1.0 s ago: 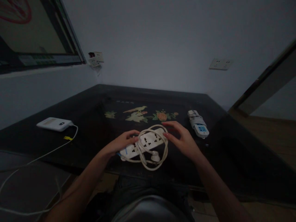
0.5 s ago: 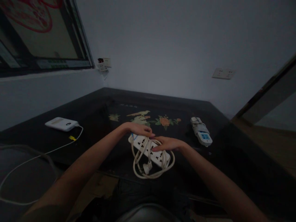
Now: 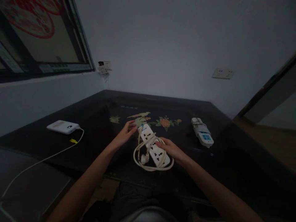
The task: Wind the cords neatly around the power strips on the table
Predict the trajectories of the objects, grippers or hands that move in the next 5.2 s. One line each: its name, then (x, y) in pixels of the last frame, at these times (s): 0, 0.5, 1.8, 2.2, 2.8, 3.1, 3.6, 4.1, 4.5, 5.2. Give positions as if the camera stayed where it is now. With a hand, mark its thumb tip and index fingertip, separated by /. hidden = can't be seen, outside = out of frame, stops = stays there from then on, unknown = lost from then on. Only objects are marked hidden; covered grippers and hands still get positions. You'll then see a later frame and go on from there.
white power strip with cream cord: (154, 146) (148, 141) (149, 138) (148, 140) (151, 148) (151, 149) (153, 146) (151, 147) (151, 150) (165, 133)
left hand: (137, 126)/(136, 122) (146, 130)/(146, 130) (141, 128)/(148, 132) (143, 130)/(149, 137) unknown
right hand: (155, 143)/(154, 143) (158, 137)/(155, 135) (160, 160)/(160, 142) (154, 161)/(157, 143) (152, 162)/(157, 150) (158, 155)/(158, 151) (153, 171)/(161, 146) (149, 172)/(159, 147) (147, 170)/(157, 146) (164, 148)/(172, 138)

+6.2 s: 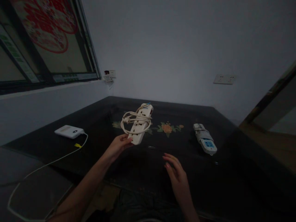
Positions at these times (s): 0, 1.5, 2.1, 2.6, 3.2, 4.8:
white power strip with cream cord: (140, 123) (126, 122) stops
white power strip with blue sockets: (204, 138) (204, 138) (202, 135) (169, 134) (162, 144) (178, 161)
left hand: (134, 138)/(135, 136) (124, 127)/(124, 131) (164, 144)/(156, 145) (164, 136)/(164, 134) (153, 128)/(156, 128) (167, 151)/(165, 143)
right hand: (167, 164)/(162, 159) (193, 147)/(192, 140) (199, 141)/(208, 132) (168, 143)/(175, 129) (162, 152)/(164, 135) (174, 139)/(173, 141)

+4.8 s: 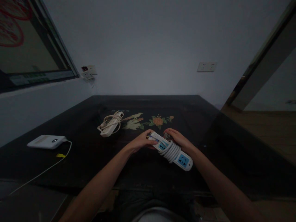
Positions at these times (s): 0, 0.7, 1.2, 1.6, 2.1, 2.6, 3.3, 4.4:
white power strip with blue sockets: (170, 151) (171, 138) (158, 121) (163, 129) (164, 125) (155, 120) (159, 122) (155, 121)
left hand: (158, 143)/(156, 136) (152, 134)/(152, 127) (147, 125)/(144, 121) (150, 128)/(147, 122) (146, 126)/(144, 120) (144, 123)/(140, 119) stops
right hand: (165, 130)/(164, 133) (163, 137)/(161, 141) (157, 141)/(157, 146) (184, 121)/(182, 119) (174, 136)/(169, 133) unknown

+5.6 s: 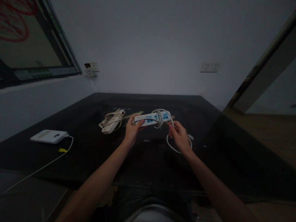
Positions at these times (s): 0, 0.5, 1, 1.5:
white power strip with blue sockets: (154, 118) (160, 121) (155, 118) (157, 119)
right hand: (169, 125)/(167, 125) (178, 126)/(174, 120) (160, 132)/(157, 134) (183, 124)/(179, 118)

